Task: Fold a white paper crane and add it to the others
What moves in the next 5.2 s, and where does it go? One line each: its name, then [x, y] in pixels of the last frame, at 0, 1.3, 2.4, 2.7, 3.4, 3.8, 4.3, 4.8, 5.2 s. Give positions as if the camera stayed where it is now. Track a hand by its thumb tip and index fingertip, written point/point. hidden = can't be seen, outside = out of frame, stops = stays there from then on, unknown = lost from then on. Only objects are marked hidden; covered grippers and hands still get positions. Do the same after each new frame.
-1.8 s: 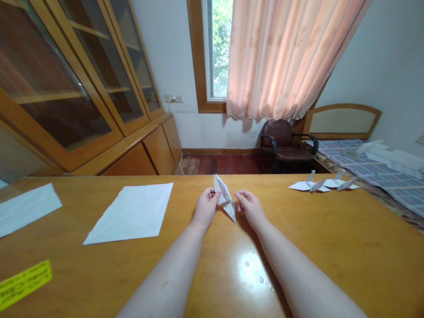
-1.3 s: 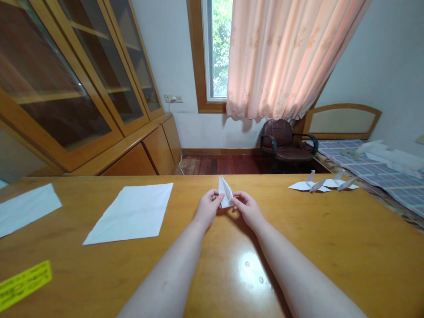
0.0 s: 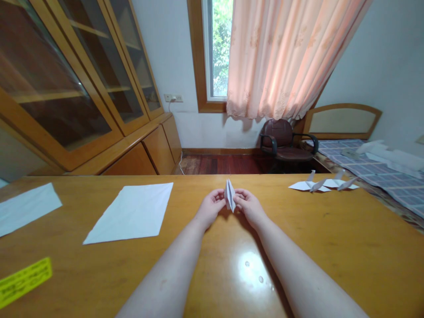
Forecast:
white paper crane: [229, 195] [226, 192] [233, 200] [235, 203] [230, 194] [229, 193] [230, 191] [229, 193] [227, 194]
left hand: [231, 200]/[229, 193] [229, 199]/[223, 197] [232, 202]/[233, 191] [233, 206]/[236, 193] [228, 199]/[228, 188] [229, 199]/[225, 185] [227, 197]/[226, 186] [228, 199]/[225, 197] [226, 196]/[224, 199]
right hand: [234, 197]/[232, 194] [230, 202]/[232, 194] [234, 197]/[231, 198] [234, 197]/[233, 199] [230, 202]/[229, 192] [232, 199]/[233, 185] [233, 198]/[235, 188] [233, 199]/[236, 194] [231, 201]/[232, 189]

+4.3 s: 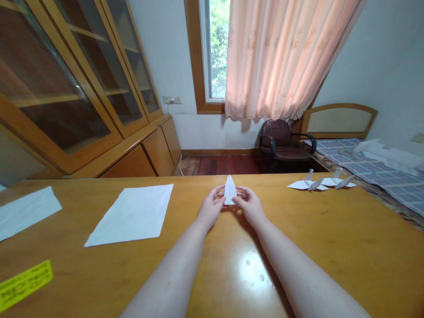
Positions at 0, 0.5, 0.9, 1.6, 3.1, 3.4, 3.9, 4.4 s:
left hand: [227, 198]/[225, 186] [228, 199]/[225, 197] [226, 196]/[224, 199] [225, 195]/[225, 198] [230, 201]/[226, 199] [228, 202]/[221, 200] [227, 200]/[222, 200] [230, 199]/[230, 195]
right hand: [233, 198]/[235, 189] [233, 199]/[236, 194] [231, 201]/[232, 190] [232, 199]/[232, 188] [233, 200]/[235, 198] [231, 201]/[238, 197] [233, 201]/[235, 194] [231, 201]/[228, 196]

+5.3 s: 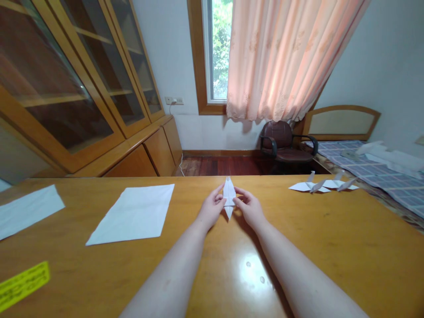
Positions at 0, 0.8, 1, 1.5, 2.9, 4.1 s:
white paper crane: [229, 197] [229, 200] [229, 200] [229, 198] [229, 199] [229, 208]
left hand: [228, 199]/[224, 184] [225, 203]/[228, 202] [224, 203]/[229, 202] [230, 202]/[230, 199] [230, 200]/[225, 186] [229, 200]/[228, 200]
right hand: [234, 199]/[233, 189] [236, 201]/[234, 201] [234, 201]/[232, 200] [232, 202]/[236, 190] [231, 200]/[229, 204] [228, 207]/[229, 212]

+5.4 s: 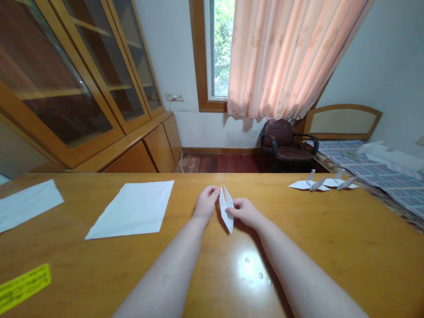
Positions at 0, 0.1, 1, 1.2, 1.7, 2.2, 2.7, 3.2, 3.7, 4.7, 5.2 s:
white paper crane: [227, 210] [227, 210] [226, 212] [226, 212] [227, 209] [232, 207] [233, 210] [235, 212] stops
left hand: [220, 189]/[220, 192] [221, 190]/[220, 193] [218, 191]/[217, 199] [217, 192]/[216, 198] [223, 191]/[221, 190] [221, 192]/[222, 190] [224, 195]/[226, 192] [224, 196]/[226, 195] [225, 193]/[225, 193] [227, 195]/[226, 197] [223, 191]/[225, 197]
right hand: [228, 212]/[229, 215] [228, 213]/[229, 217] [228, 213]/[230, 217] [228, 212]/[229, 217] [228, 209]/[230, 213] [231, 203]/[229, 203] [230, 203]/[230, 205] stops

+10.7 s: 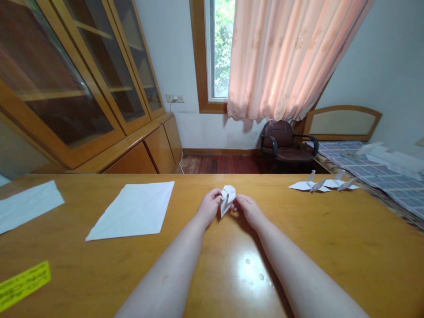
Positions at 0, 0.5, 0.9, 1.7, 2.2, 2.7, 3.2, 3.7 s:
white paper crane: [227, 199] [231, 200] [234, 200] [236, 198] stops
left hand: [228, 196]/[226, 198] [229, 199]/[226, 203] [231, 199]/[230, 202] stops
right hand: [236, 196]/[230, 205] [233, 197]/[230, 198] [234, 196]/[234, 196] [238, 192]/[239, 199] [241, 190]/[242, 198] [243, 189]/[244, 197] [243, 189]/[244, 196] [238, 192]/[240, 199]

